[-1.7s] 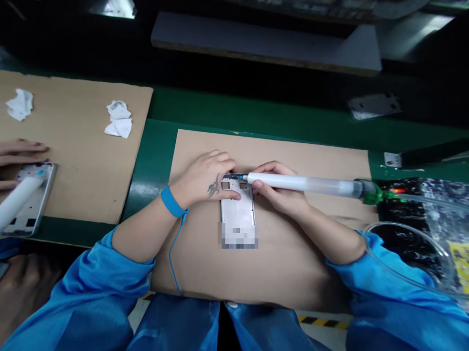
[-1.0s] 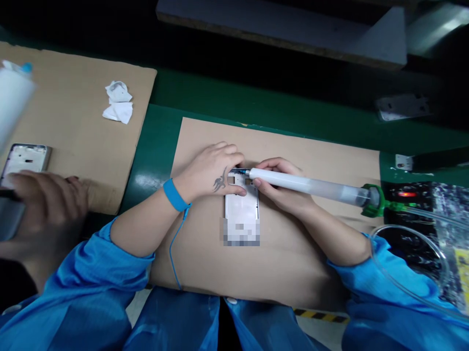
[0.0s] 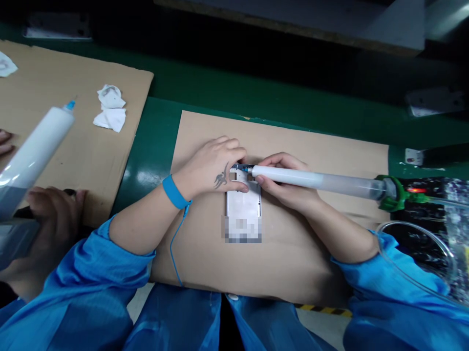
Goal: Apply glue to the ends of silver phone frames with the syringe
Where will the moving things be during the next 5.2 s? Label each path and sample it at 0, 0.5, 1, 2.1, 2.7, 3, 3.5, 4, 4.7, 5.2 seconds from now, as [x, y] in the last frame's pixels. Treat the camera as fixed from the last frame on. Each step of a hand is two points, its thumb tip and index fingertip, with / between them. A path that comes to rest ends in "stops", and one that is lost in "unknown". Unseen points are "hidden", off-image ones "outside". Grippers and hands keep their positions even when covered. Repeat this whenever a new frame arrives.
white glue syringe with green cap: [319, 181] [322, 181] [326, 179] [327, 177] [321, 179] [325, 177] [351, 183] [303, 169] [266, 178] [259, 159]
silver phone frame: [243, 204] [243, 203] [241, 203] [242, 202] [241, 204] [241, 203] [241, 198] [263, 139] [308, 98] [308, 98]
left hand: [250, 193]/[239, 168] [252, 194]/[240, 168] [253, 193]/[240, 167] [254, 194]/[242, 167] [255, 196]/[243, 168] [254, 195]/[242, 168] [254, 187]/[243, 151] [225, 141]/[213, 125] [233, 151]/[213, 128] [220, 143]/[209, 119]
right hand: [253, 176]/[261, 170] [253, 175]/[263, 170] [257, 175]/[266, 170] [257, 170]/[268, 167] [254, 172]/[263, 166] [257, 171]/[267, 168] [279, 169]/[281, 163] [280, 145]/[292, 121] [244, 159]/[245, 147] [238, 137]/[239, 128]

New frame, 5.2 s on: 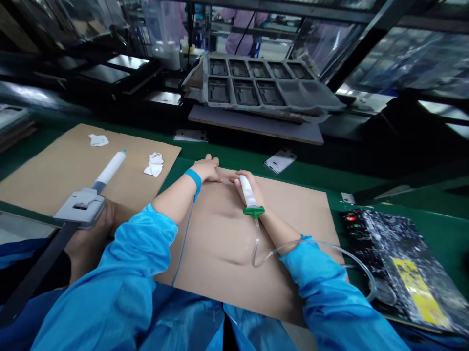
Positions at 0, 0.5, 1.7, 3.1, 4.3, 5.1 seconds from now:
white glue syringe with green cap: [248, 194] [248, 187] [274, 180] [282, 194] [276, 201] [279, 202]
silver phone frame: [191, 136] [202, 134] [252, 199] [232, 195] [234, 208] [233, 207]
left hand: [223, 184]/[217, 169] [204, 148]/[200, 136] [228, 205]/[245, 179] [236, 201]/[224, 187] [239, 210]/[233, 196] [240, 210]/[233, 196]
right hand: [234, 180]/[235, 175] [237, 175]/[235, 170] [264, 163]/[259, 162] [261, 185]/[253, 178] [240, 200]/[245, 195] [240, 201]/[245, 197]

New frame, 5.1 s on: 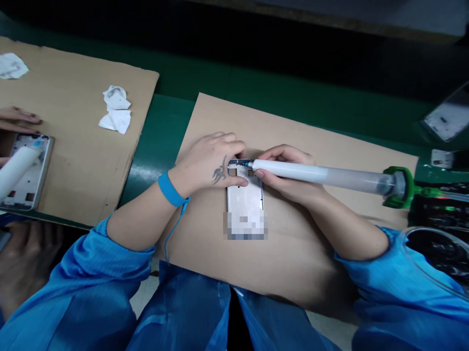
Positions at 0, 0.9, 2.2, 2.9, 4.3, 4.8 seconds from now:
white glue syringe with green cap: [325, 175] [327, 175] [335, 171] [332, 170] [306, 204] [319, 149]
silver phone frame: [245, 199] [246, 199] [247, 198] [247, 198] [245, 196] [397, 73]
left hand: [250, 185]/[240, 161] [251, 186]/[240, 161] [252, 187]/[240, 161] [252, 187]/[241, 161] [225, 143]/[217, 113] [217, 136]/[210, 106]
right hand: [252, 171]/[261, 163] [253, 172]/[262, 165] [257, 166]/[268, 163] [255, 165]/[264, 160] [255, 194]/[244, 164] [299, 120]/[312, 94]

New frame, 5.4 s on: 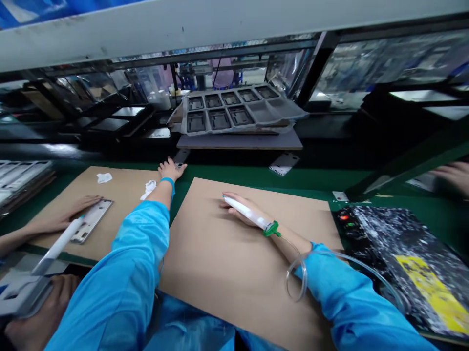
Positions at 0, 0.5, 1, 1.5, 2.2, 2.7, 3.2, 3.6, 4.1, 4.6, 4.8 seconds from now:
white glue syringe with green cap: [249, 214] [275, 196] [263, 210] [263, 217] [263, 217] [264, 217] [265, 217] [265, 216] [269, 216] stops
silver phone frame: [180, 158] [218, 183] [233, 219] [226, 237] stops
left hand: [188, 165]/[170, 158] [206, 192]/[202, 172] [228, 221]/[220, 204] [233, 230]/[226, 217] stops
right hand: [229, 209]/[223, 194] [263, 176]/[265, 171] [243, 197]/[246, 185] [234, 221]/[237, 215] [232, 217]/[236, 213] [232, 218]/[237, 214] [231, 218]/[237, 215] stops

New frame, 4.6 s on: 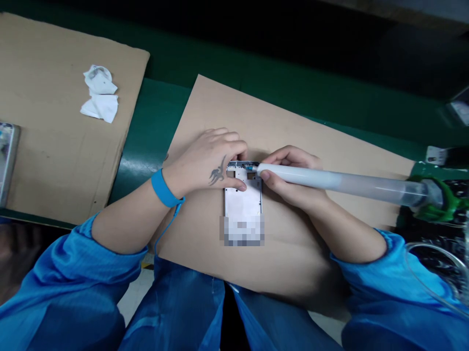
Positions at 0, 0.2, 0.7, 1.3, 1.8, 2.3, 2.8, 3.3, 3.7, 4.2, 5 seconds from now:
white glue syringe with green cap: [341, 183] [341, 183] [341, 181] [333, 180] [342, 178] [336, 208] [408, 109] [341, 119] [297, 125] [286, 135] [275, 141]
silver phone frame: [243, 203] [243, 203] [243, 202] [243, 202] [243, 202] [237, 192] [314, 106] [416, 99] outside stops
left hand: [249, 188]/[238, 165] [250, 188]/[239, 165] [249, 188]/[238, 165] [250, 190]/[240, 164] [249, 190]/[239, 165] [223, 125]/[219, 110] [212, 126]/[210, 105] [204, 118]/[203, 99] [189, 136]/[187, 115] [196, 148]/[189, 127] outside
right hand: [255, 172]/[266, 167] [255, 171]/[265, 167] [255, 168]/[266, 165] [253, 169]/[262, 162] [256, 165]/[266, 162] [271, 202]/[259, 158] [381, 73]/[367, 63] unknown

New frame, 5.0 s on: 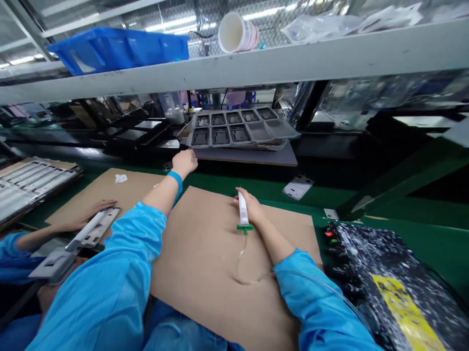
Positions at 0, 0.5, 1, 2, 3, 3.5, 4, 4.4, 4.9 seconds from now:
white glue syringe with green cap: [243, 210] [241, 209] [243, 202] [265, 220] [252, 225] [252, 225] [253, 225] stops
silver phone frame: [168, 167] [182, 159] [192, 158] [211, 222] [220, 235] stops
left hand: [195, 162]/[191, 159] [188, 163]/[179, 159] [193, 161]/[186, 159] [224, 226]/[226, 200] [229, 234]/[226, 220] stops
right hand: [235, 200]/[235, 188] [233, 198]/[233, 186] [234, 192]/[236, 181] [248, 204]/[252, 194] [226, 222]/[232, 219] stops

